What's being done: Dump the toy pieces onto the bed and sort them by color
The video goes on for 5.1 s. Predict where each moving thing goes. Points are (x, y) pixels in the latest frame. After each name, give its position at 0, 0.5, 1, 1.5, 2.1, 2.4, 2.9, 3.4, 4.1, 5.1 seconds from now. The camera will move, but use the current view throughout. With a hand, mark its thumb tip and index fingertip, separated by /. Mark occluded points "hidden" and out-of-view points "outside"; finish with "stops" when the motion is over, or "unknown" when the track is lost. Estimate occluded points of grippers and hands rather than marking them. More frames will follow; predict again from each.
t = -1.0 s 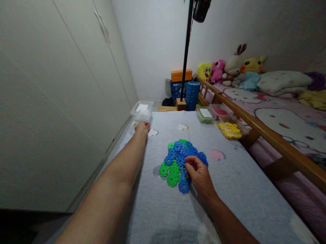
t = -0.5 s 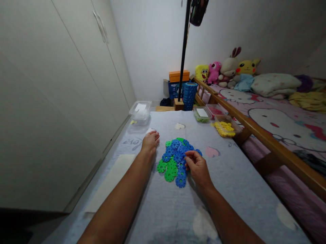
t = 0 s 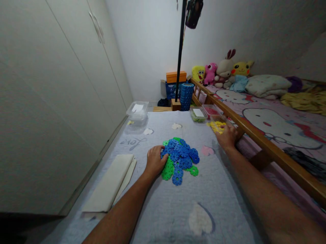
clear plastic tub: (219, 127) (218, 128) (205, 146) (205, 146) (204, 148) (205, 148) (204, 149) (200, 144) (185, 140) (191, 134)
plain clear plastic lid: (221, 123) (219, 124) (205, 140) (205, 139) (205, 140) (201, 135) (173, 131) (157, 143) (148, 139) (144, 136)
bunch of yellow flower discs: (216, 127) (215, 128) (203, 146) (204, 146) (204, 148) (205, 148) (204, 150) (201, 146) (184, 142) (176, 156)
left hand: (166, 155)/(165, 149) (166, 154)/(165, 148) (174, 163)/(168, 146) (182, 179)/(174, 151) (207, 165)/(200, 145) (199, 152)/(191, 139) (175, 145)/(171, 142) (155, 152)/(152, 149) (153, 151)/(150, 149) (156, 151)/(150, 146)
right hand: (218, 132)/(220, 128) (217, 133)/(216, 131) (201, 145)/(202, 145) (207, 132)/(209, 134) unknown

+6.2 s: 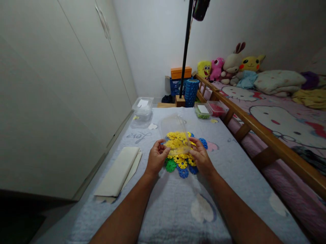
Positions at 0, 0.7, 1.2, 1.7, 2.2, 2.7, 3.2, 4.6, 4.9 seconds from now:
clear plastic tub: (177, 136) (175, 138) (176, 138) (177, 136) (178, 135) (177, 134) (177, 134) (144, 125) (137, 132)
plain clear plastic lid: (174, 134) (175, 135) (175, 135) (177, 134) (178, 133) (177, 132) (177, 132) (144, 122) (137, 128)
left hand: (171, 148)/(166, 142) (172, 148)/(165, 150) (173, 149)/(165, 150) (174, 148)/(167, 150) (176, 150)/(168, 152) (175, 149)/(167, 150) (176, 150)/(167, 151) (145, 133)/(139, 137) (134, 131)/(132, 133)
right hand: (188, 150)/(188, 140) (188, 149)/(189, 142) (187, 150)/(190, 144) (188, 148)/(192, 142) (188, 148)/(193, 142) (187, 147)/(191, 148) (187, 147)/(193, 149) (186, 150)/(189, 146) (188, 150)/(188, 146)

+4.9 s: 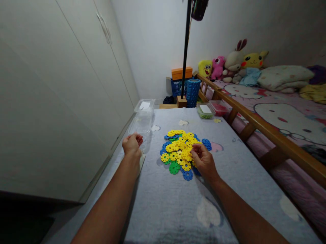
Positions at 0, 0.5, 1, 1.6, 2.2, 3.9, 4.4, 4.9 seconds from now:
clear plastic tub: (140, 134) (137, 128) stops
plain clear plastic lid: (140, 131) (137, 126) stops
clear plastic tub: (205, 112) (205, 112) (205, 112) (205, 112) (205, 112) (205, 132) (187, 140) (186, 145)
clear lid with white label: (205, 108) (205, 108) (205, 108) (205, 108) (205, 108) (205, 128) (188, 137) (186, 141)
bunch of lime green toy pieces: (205, 115) (205, 115) (205, 115) (205, 115) (205, 115) (205, 135) (187, 144) (186, 148)
left hand: (137, 134)/(135, 135) (135, 134)/(132, 135) (135, 131)/(131, 132) (182, 149)/(176, 141) (174, 145)/(173, 140) (185, 153)/(184, 145) (182, 147)/(179, 149) (175, 147)/(172, 152)
right hand: (191, 152)/(192, 148) (193, 151)/(193, 147) (196, 150)/(195, 146) (185, 161)/(184, 147) (202, 123)/(204, 120) (217, 134)/(219, 133) (202, 143)/(204, 141) (191, 130)/(192, 131)

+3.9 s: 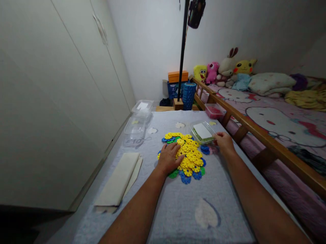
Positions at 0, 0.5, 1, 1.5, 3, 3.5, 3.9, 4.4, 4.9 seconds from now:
clear plastic tub: (202, 134) (186, 143) (184, 147) (184, 147) (183, 152) (183, 151) (179, 147) (180, 147) (160, 135)
clear lid with white label: (202, 130) (186, 140) (184, 144) (184, 143) (184, 147) (185, 145) (193, 140) (207, 138) (205, 141)
bunch of lime green toy pieces: (202, 138) (185, 147) (184, 151) (184, 151) (182, 155) (181, 154) (178, 147) (180, 148) (161, 137)
left hand: (183, 156)/(182, 148) (180, 149)/(177, 152) (173, 150)/(170, 155) (174, 149)/(171, 152) (173, 146)/(170, 152) (172, 146)/(170, 152) (170, 146)/(169, 151) (173, 147)/(168, 150) (159, 140)/(155, 142)
right hand: (213, 136)/(215, 135) (199, 145)/(201, 143) (189, 132)/(190, 134) (190, 131)/(190, 130) (191, 140)/(191, 130) (195, 146)/(195, 146) (204, 144)/(205, 142) (213, 143)/(216, 141) unknown

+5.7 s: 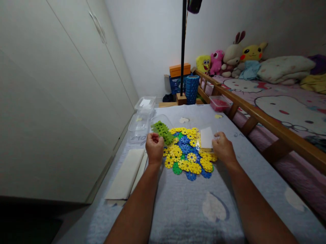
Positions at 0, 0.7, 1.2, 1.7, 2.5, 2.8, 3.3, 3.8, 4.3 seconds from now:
clear plastic tub: (162, 129) (162, 126) (178, 128) (172, 121) (187, 142) (189, 141) (186, 138) (190, 134) (189, 131)
clear lid with white label: (206, 138) (187, 141) (203, 138) (212, 127) (192, 139) (192, 137) (186, 134) (190, 130) (189, 129)
bunch of lime green toy pieces: (162, 132) (160, 126) (184, 141) (184, 144) stops
left hand: (161, 138)/(158, 136) (166, 140)/(164, 138) (174, 145)/(178, 144) (172, 142)/(172, 140) (180, 143)/(176, 141) (186, 146)/(179, 142) (178, 142)/(173, 139) (189, 148)/(180, 145) (186, 147)/(178, 145)
right hand: (215, 141)/(213, 136) (195, 143)/(194, 139) (212, 141)/(210, 136) (217, 136)/(219, 130) (203, 140)/(200, 137) (203, 140)/(202, 137) (198, 143)/(199, 140) (201, 139)/(204, 136) (200, 140)/(202, 136)

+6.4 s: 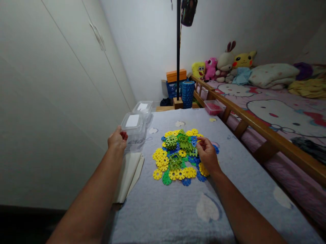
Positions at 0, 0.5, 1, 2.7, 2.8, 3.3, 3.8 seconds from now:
clear box of red pieces: (213, 107) (213, 107) (213, 107) hidden (210, 116) (206, 131) (206, 129)
left hand: (120, 127)/(119, 131) (164, 138)/(161, 135) (173, 143)/(166, 135) (163, 138)/(161, 134) (164, 138)/(162, 135) (172, 143)/(171, 137) (185, 158)/(184, 149)
right hand: (196, 144)/(196, 140) (200, 142)/(199, 138) (204, 140)/(203, 138) unknown

